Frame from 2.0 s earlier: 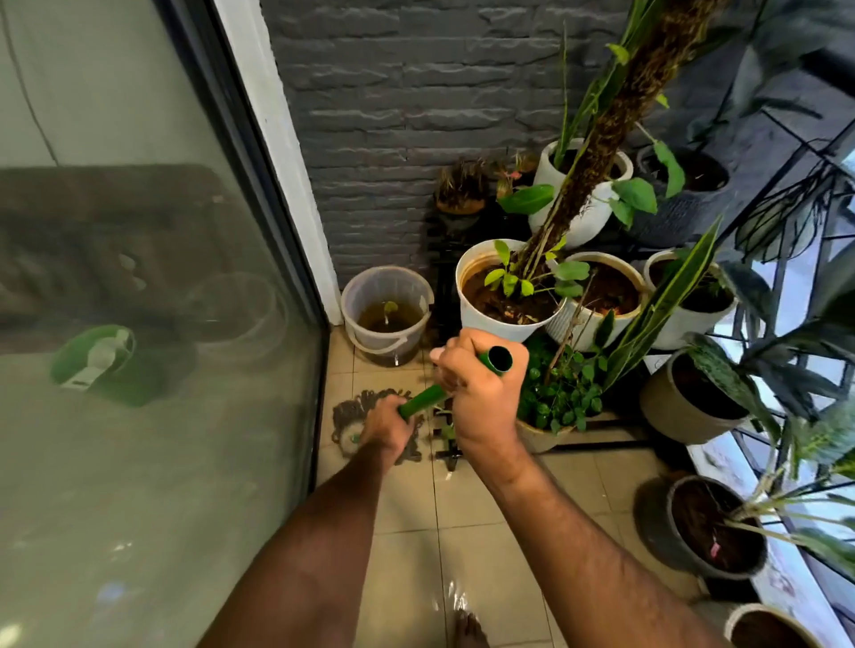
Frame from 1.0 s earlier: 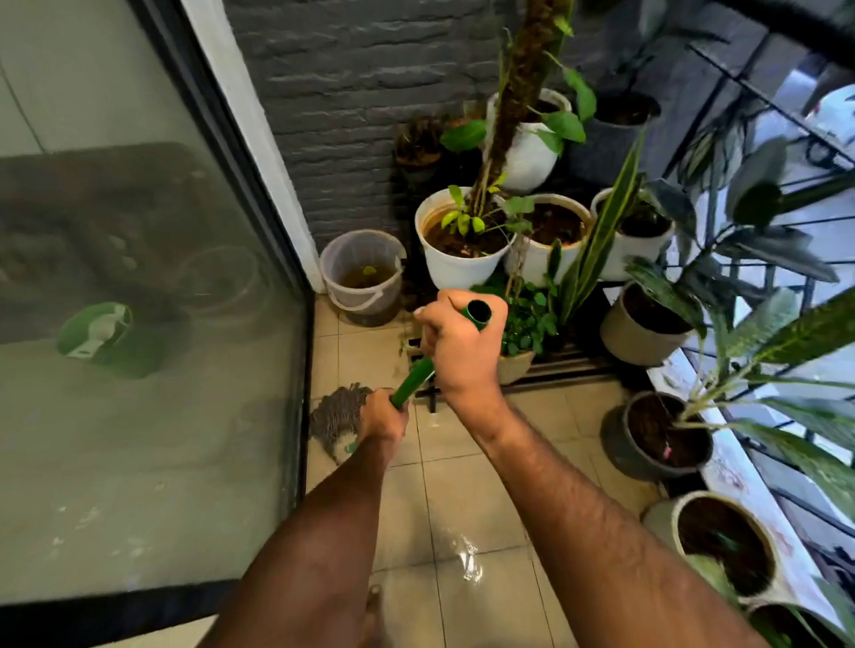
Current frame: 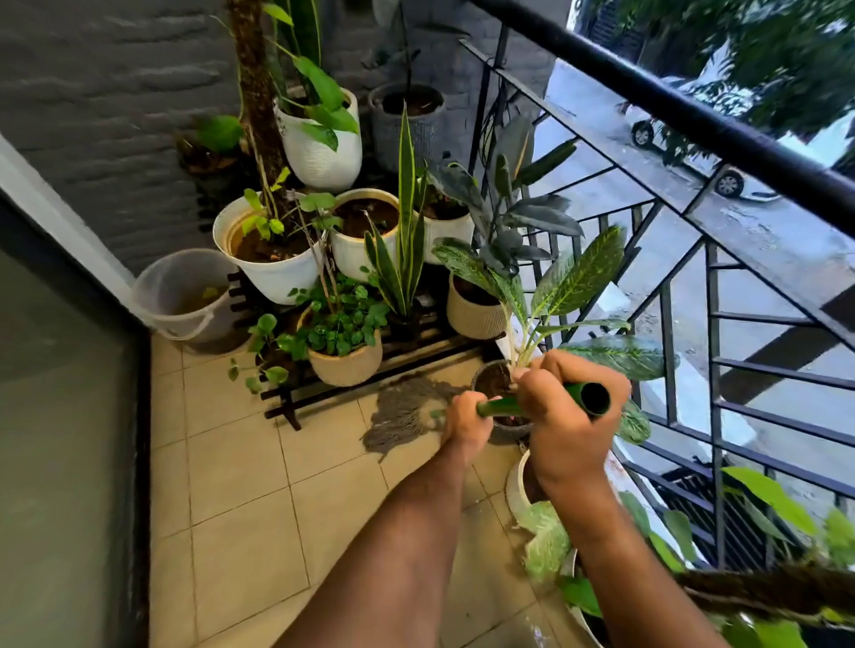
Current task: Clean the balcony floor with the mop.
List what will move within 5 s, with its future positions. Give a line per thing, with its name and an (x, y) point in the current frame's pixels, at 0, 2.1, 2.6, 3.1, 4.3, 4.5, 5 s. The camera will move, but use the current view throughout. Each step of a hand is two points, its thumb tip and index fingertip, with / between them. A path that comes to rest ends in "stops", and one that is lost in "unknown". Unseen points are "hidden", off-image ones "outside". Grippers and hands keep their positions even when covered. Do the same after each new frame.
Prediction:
green-handled string mop: (489, 408) (373, 634) (626, 521) (497, 583) outside outside (427, 629)
right hand: (520, 370)/(552, 410) (362, 533)/(410, 585) (633, 438)/(678, 485) (564, 571)/(595, 620) outside outside (505, 553)/(531, 574)

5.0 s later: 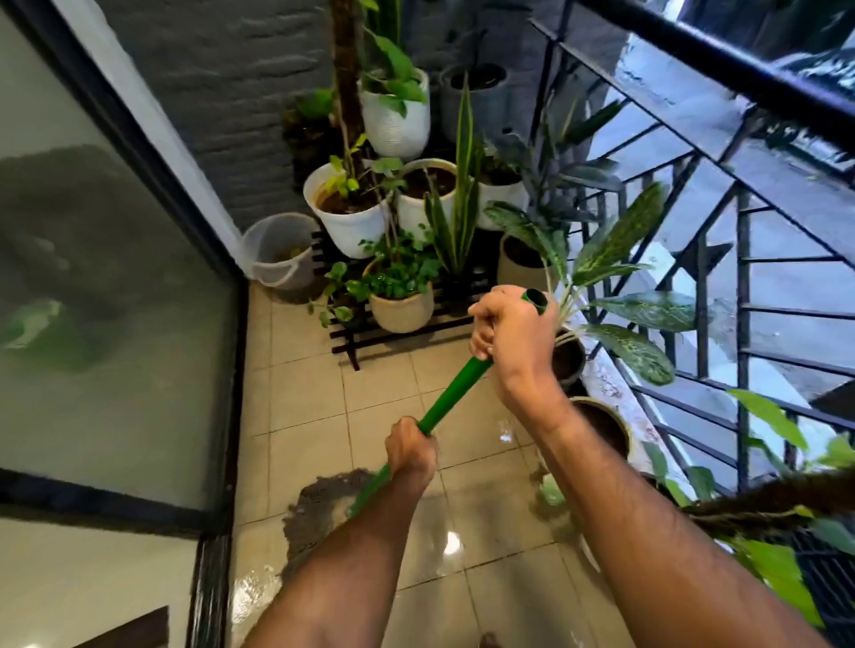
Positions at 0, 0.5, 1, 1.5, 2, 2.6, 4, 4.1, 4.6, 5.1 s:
green-handled string mop: (430, 421) (586, 375) (577, 448) (268, 500) (185, 402) (191, 345) (344, 403) (368, 374) (469, 281) (495, 351)
left hand: (429, 434)/(423, 431) (563, 392)/(568, 397) (573, 450)/(558, 455) (324, 490)/(315, 488) (254, 401)/(252, 408) (231, 369)/(219, 374) (356, 419)/(344, 426) (375, 392)/(364, 399) (465, 302)/(456, 314) (498, 360)/(489, 373)
right hand: (470, 314)/(485, 325) (657, 275)/(686, 307) (636, 307)/(654, 322) (181, 350)/(197, 335) (65, 296)/(49, 312) (118, 253)/(153, 265) (336, 265)/(350, 252) (367, 236)/(378, 222) (463, 151)/(501, 149) (485, 187)/(502, 194)

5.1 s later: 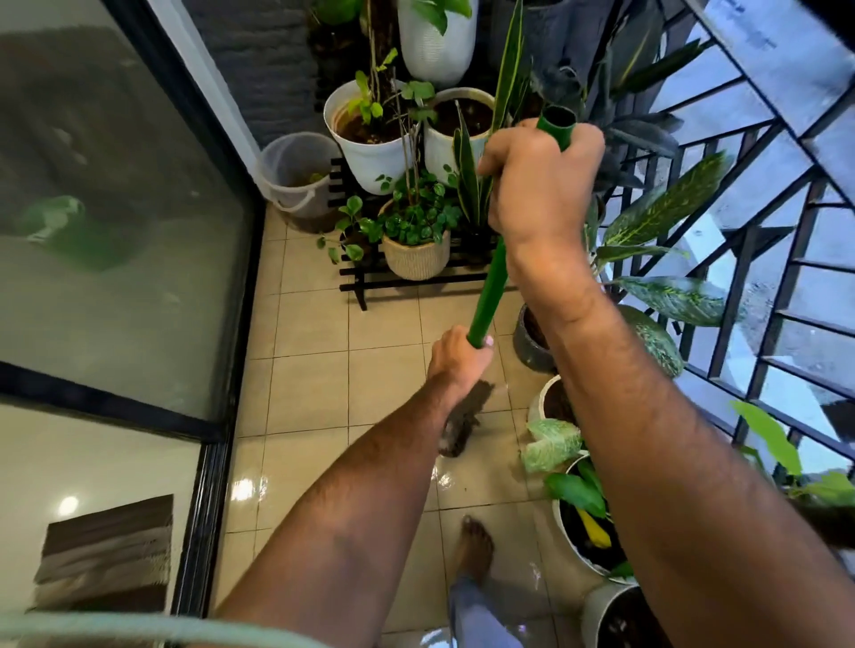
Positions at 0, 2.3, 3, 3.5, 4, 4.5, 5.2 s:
green-handled string mop: (478, 334) (418, 447) (425, 337) (427, 305) (470, 311) (499, 319) (475, 425)
right hand: (484, 152)/(498, 167) (401, 269)/(421, 304) unknown

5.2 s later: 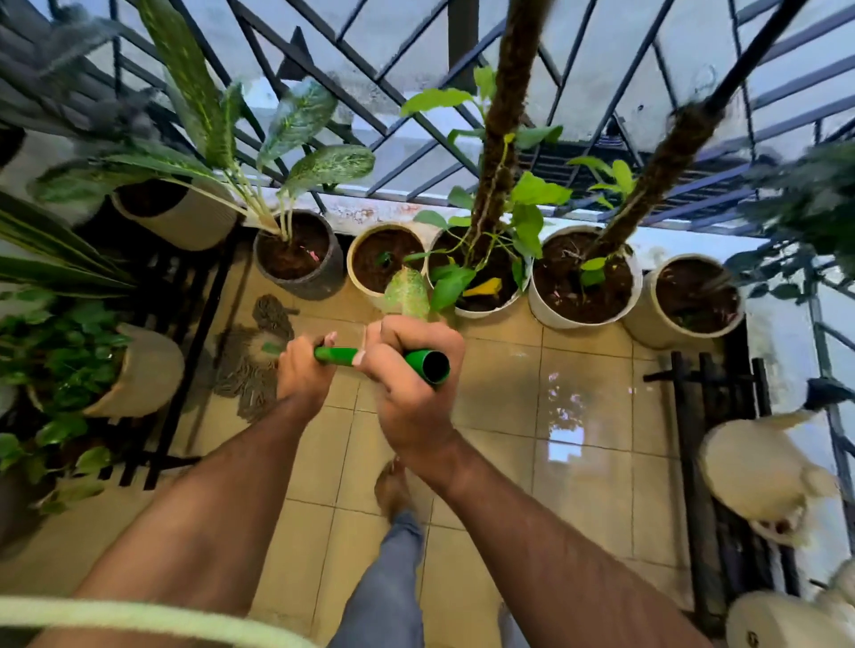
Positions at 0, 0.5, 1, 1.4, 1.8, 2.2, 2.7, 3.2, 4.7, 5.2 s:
green-handled string mop: (327, 354) (555, 419) (748, 500) (686, 558) (573, 602) (576, 632) (786, 639) outside outside outside
left hand: (333, 334)/(332, 352) (506, 383)/(496, 391) (643, 440)/(637, 439) (609, 477)/(598, 469) (510, 523)/(514, 512) (497, 557)/(496, 549) (656, 541)/(646, 532) (810, 549)/(799, 574) (608, 638)/(590, 632) (852, 601)/outside
right hand: (361, 348)/(389, 363) (733, 457)/(761, 499) outside outside outside outside outside outside outside outside

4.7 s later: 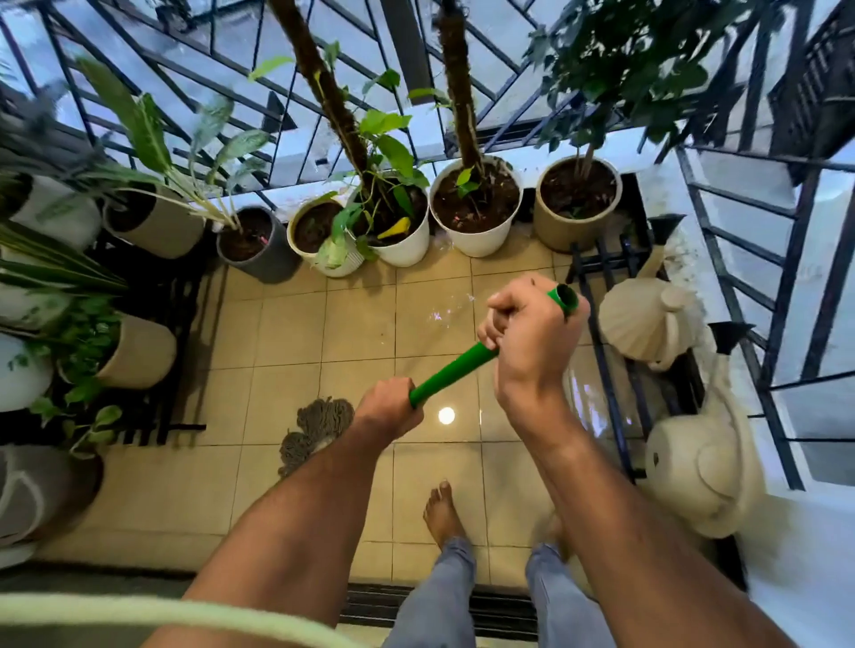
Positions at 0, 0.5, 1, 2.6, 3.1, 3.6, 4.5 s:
green-handled string mop: (422, 391) (610, 290) (660, 309) (659, 274) (677, 303) (707, 354) outside
left hand: (423, 399)/(413, 400) (561, 307)/(560, 312) (604, 318)/(611, 326) (653, 285)/(651, 289) unknown
right hand: (491, 299)/(510, 320) (788, 181)/(837, 222) outside unknown

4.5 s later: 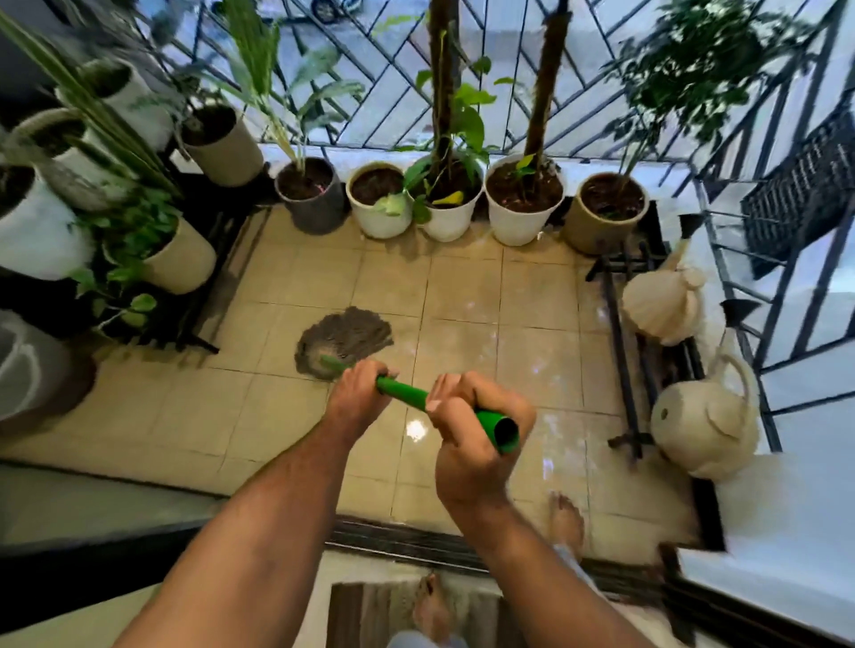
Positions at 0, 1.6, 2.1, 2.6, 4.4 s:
green-handled string mop: (389, 386) (768, 566) (464, 525) (381, 554) (192, 435)
left hand: (390, 387)/(389, 376) (714, 509)/(691, 511) (476, 472)/(462, 480) (395, 502)/(391, 514) (283, 412)/(281, 398)
right hand: (434, 394)/(445, 421) outside outside (482, 582)/outside outside

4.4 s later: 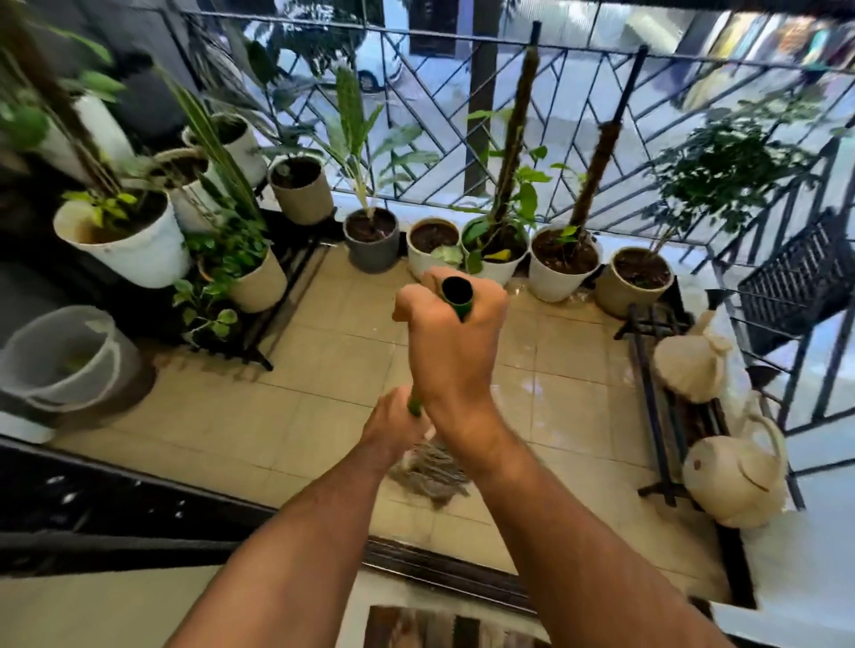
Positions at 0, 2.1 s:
green-handled string mop: (415, 404) (584, 379)
left hand: (427, 407)/(418, 398) (567, 415)/(549, 401)
right hand: (403, 304)/(434, 332) (606, 279)/(650, 303)

